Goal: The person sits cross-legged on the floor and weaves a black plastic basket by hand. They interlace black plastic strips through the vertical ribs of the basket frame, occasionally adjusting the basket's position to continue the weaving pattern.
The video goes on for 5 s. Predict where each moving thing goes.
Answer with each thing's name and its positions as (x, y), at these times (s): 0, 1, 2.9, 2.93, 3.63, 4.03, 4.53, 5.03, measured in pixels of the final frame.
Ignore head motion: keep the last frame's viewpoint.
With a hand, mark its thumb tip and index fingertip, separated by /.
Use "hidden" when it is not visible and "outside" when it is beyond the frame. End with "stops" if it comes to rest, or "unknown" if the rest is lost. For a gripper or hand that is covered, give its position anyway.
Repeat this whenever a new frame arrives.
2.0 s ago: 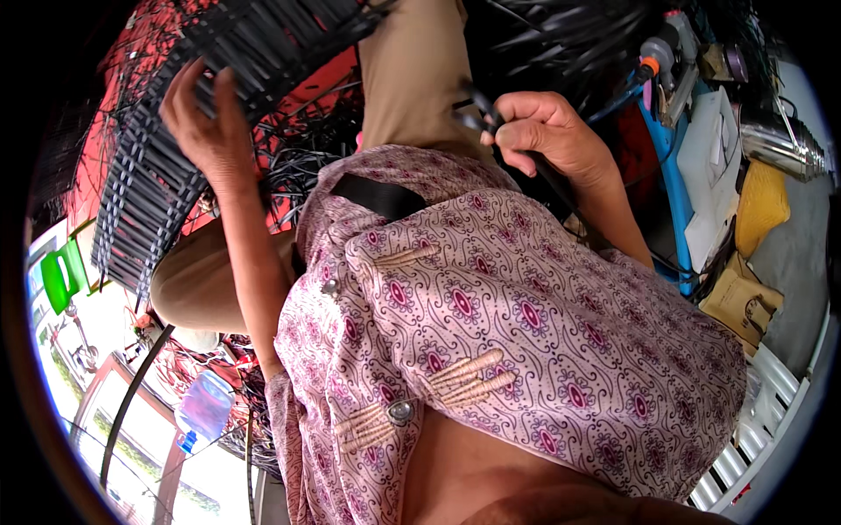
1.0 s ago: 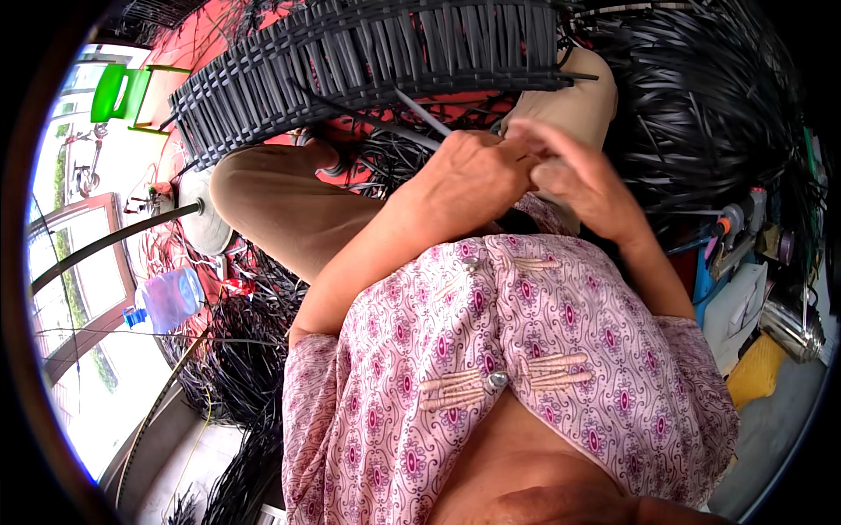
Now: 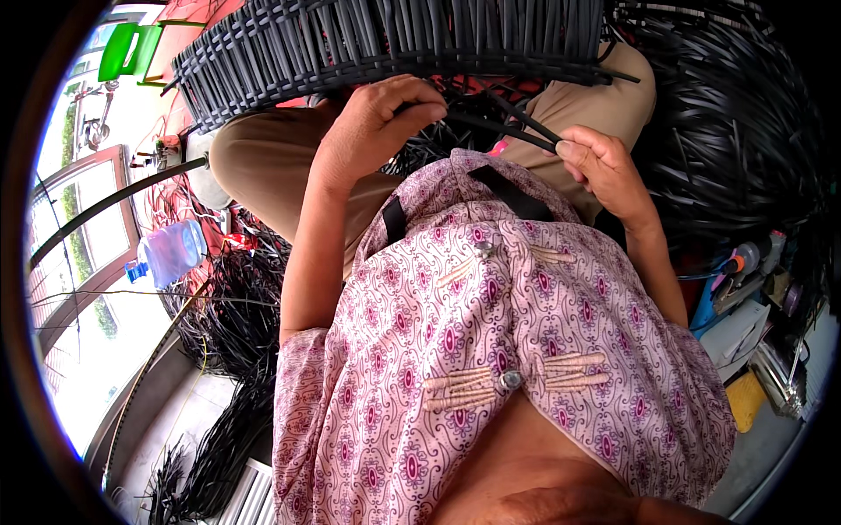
black woven plastic basket panel: (377, 37) (377, 37) (377, 37) (377, 37) (392, 21) (383, 26) (376, 16) (364, 28)
black plastic weaving strips: (513, 129) (513, 161) hidden hidden hidden (621, 100) (611, 103) (597, 93)
left hand: (435, 111)/(440, 110) (474, 134)/(474, 117) (538, 136)/(561, 125) (538, 134)/(560, 122) (452, 84)/(439, 63) (419, 80)/(404, 71) (435, 50)/(422, 45) (592, 65)/(567, 44)
right hand: (562, 143)/(556, 158) (542, 167)/(524, 181) (541, 135)/(536, 143) (544, 133)/(538, 140) (624, 33)/(612, 34) (607, 58)/(596, 64) (624, 87)/(620, 92) (614, 80)/(604, 83)

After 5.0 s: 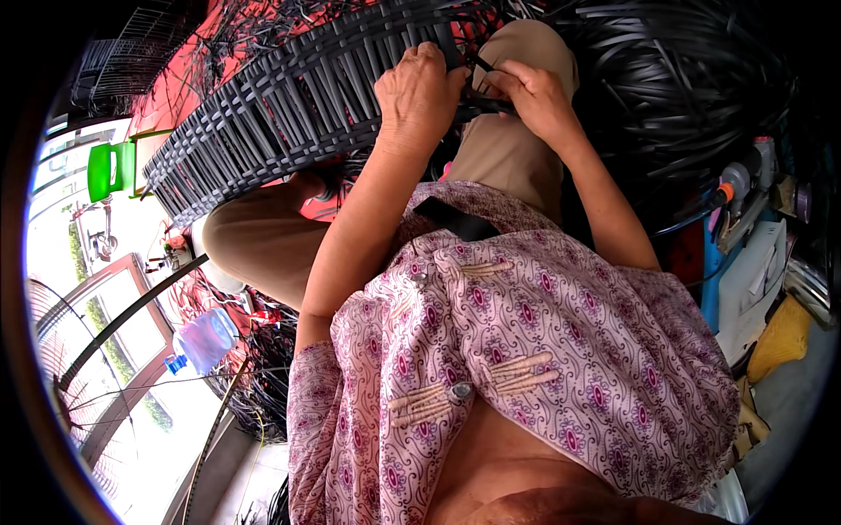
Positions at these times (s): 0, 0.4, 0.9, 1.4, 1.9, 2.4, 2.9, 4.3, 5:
black woven plastic basket panel: (296, 105) (296, 106) (297, 107) (295, 110) (292, 113) (291, 118) (290, 120) (286, 125) (270, 140)
black plastic weaving strips: (484, 94) (472, 82) (473, 82) (470, 82) (467, 86) (426, 79) (415, 56) (408, 78) (355, 77)
left hand: (466, 71)/(434, 64) (463, 75)/(435, 72) (460, 77)/(440, 71) (461, 81)/(443, 71) (452, 86)/(444, 68) (398, 79)/(393, 77) (403, 80)/(385, 78) (397, 79)/(392, 69) (342, 81)/(341, 81)
right hand: (495, 74)/(490, 81) (486, 70)/(479, 75) (487, 76)/(478, 80) (482, 83)/(479, 87) (476, 87)/(475, 90) (447, 71)/(447, 55) (423, 57)/(418, 58) (418, 75)/(417, 74) (368, 81)/(367, 74)

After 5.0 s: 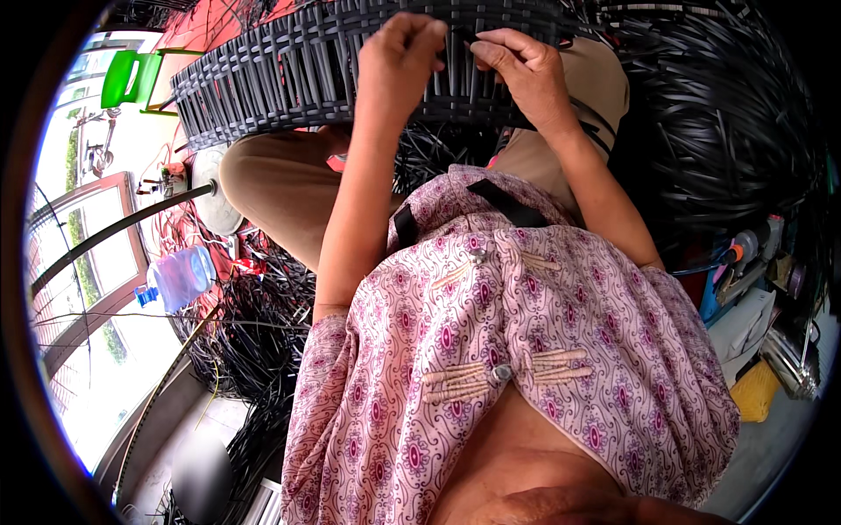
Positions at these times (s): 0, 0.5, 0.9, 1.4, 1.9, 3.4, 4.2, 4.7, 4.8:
black plastic weaving strips: (460, 39) (473, 50) (473, 59) (463, 64) (419, 56) (416, 75) (432, 60) stops
left hand: (446, 39)/(441, 38) (458, 64)/(443, 56) (462, 63)/(449, 53) (451, 62)/(446, 53) (407, 55)/(403, 51) (405, 70)/(398, 67) (422, 66)/(409, 60) stops
right hand: (475, 47)/(471, 41) (482, 42)/(479, 42) (481, 53)/(485, 55) (470, 69)/(473, 62) (431, 67)/(432, 48) (428, 73)/(430, 64) (440, 69)/(447, 58) stops

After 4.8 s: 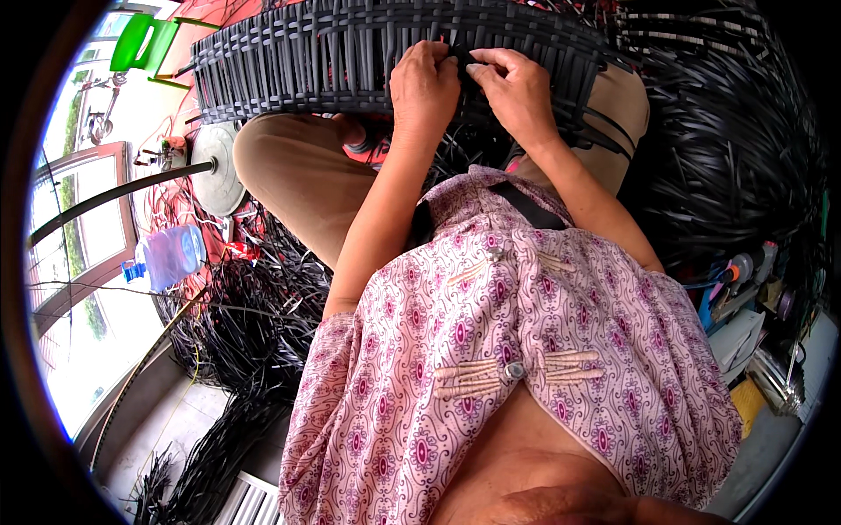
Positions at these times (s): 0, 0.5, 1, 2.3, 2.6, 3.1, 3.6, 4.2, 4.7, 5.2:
black plastic weaving strips: (463, 58) (458, 66) (451, 68) (431, 61) (432, 64) (422, 58) (423, 50) (421, 57) (426, 59) (389, 53)
left hand: (450, 58)/(444, 52) (449, 61)/(444, 57) (433, 64)/(436, 54) (423, 65)/(425, 60) (423, 63)/(427, 60) (409, 52)/(415, 48) (419, 61)/(406, 57) (410, 59)/(407, 52) (416, 62)/(413, 56) (368, 55)/(368, 55)
right hand: (473, 65)/(476, 54) (463, 71)/(467, 62) (472, 78)/(465, 65) (445, 64)/(448, 56) (444, 66)/(447, 59) (426, 55)/(429, 49) (428, 46)/(431, 43) (430, 54)/(432, 51) (431, 60)/(431, 46) (405, 50)/(405, 32)

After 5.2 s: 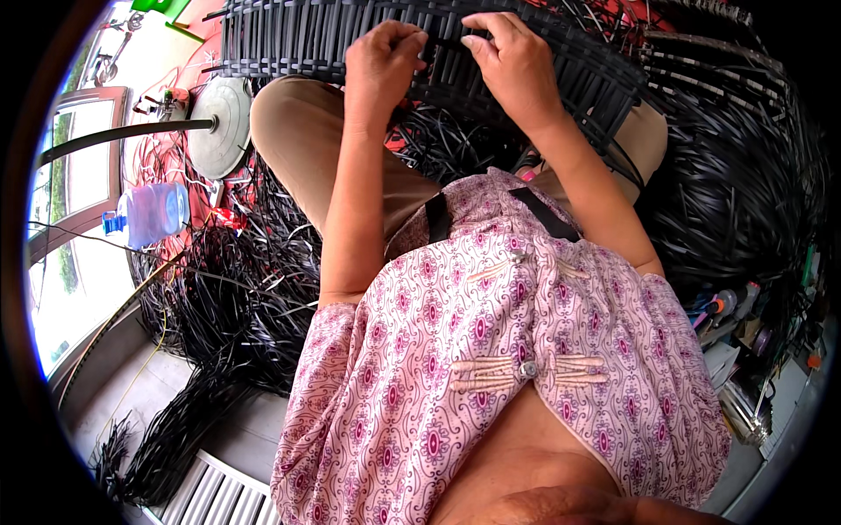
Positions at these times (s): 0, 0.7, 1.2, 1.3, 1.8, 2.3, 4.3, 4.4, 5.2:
black plastic weaving strips: (447, 39) (445, 32) (449, 26) (449, 27) (434, 41) (429, 40) (404, 40) (404, 40) (379, 35)
left hand: (424, 37)/(421, 37) (432, 45)/(418, 39) (425, 41)/(415, 36) (426, 41)/(416, 34) (425, 44)/(417, 35) (420, 39)/(417, 38) (391, 39)/(389, 39) (391, 38)/(389, 39) (364, 33)/(363, 35)
right hand: (465, 40)/(469, 23) (462, 26)/(459, 26) (476, 9)/(468, 18) (474, 10)/(468, 17) (449, 38)/(451, 40) (435, 39)/(445, 39) (419, 33)/(421, 35) (421, 33)/(421, 36) (390, 32)/(404, 20)

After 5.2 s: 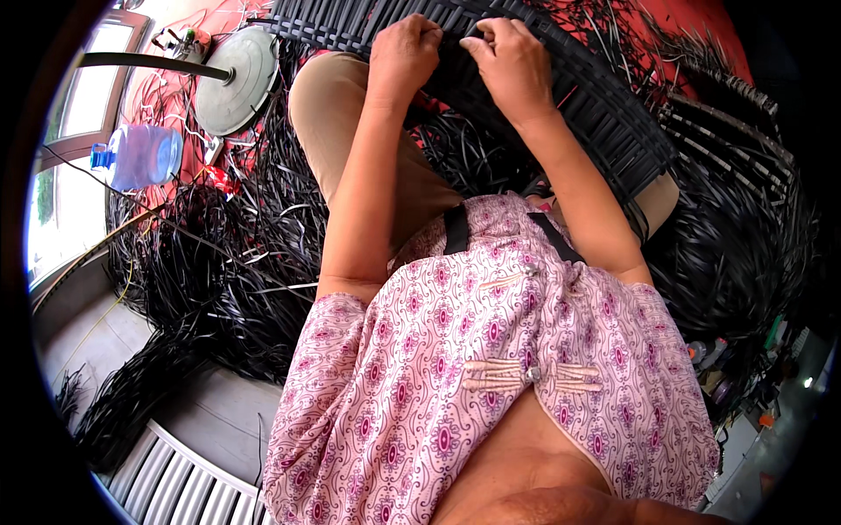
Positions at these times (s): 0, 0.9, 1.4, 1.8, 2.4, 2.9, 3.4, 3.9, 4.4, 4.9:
black woven plastic basket panel: (499, 72) (493, 67) (500, 65) (501, 66) (491, 62) (493, 64) (493, 66) (503, 60) (508, 57) (496, 57)
black plastic weaving strips: (452, 38) (454, 24) (442, 31) (440, 30) outside (418, 6) (419, 9) (414, 22) (408, 24) (385, 10)
left hand: (438, 31)/(433, 32) (439, 32)/(423, 23) (430, 29)/(428, 25) (433, 24)/(429, 31) outside/(373, 2) (404, 21)/(393, 18) (402, 21)/(393, 22) (400, 28)/(397, 16) (401, 20)/(406, 21) (349, 11)/(352, 19)
right hand: (467, 39)/(481, 33) (468, 14)/(466, 20) (453, 29)/(461, 32) (443, 30)/(459, 31) outside outside/(428, 2) (425, 4)/(425, 11) (426, 15)/(431, 17) (413, 17)/(425, 18) (413, 7)/outside

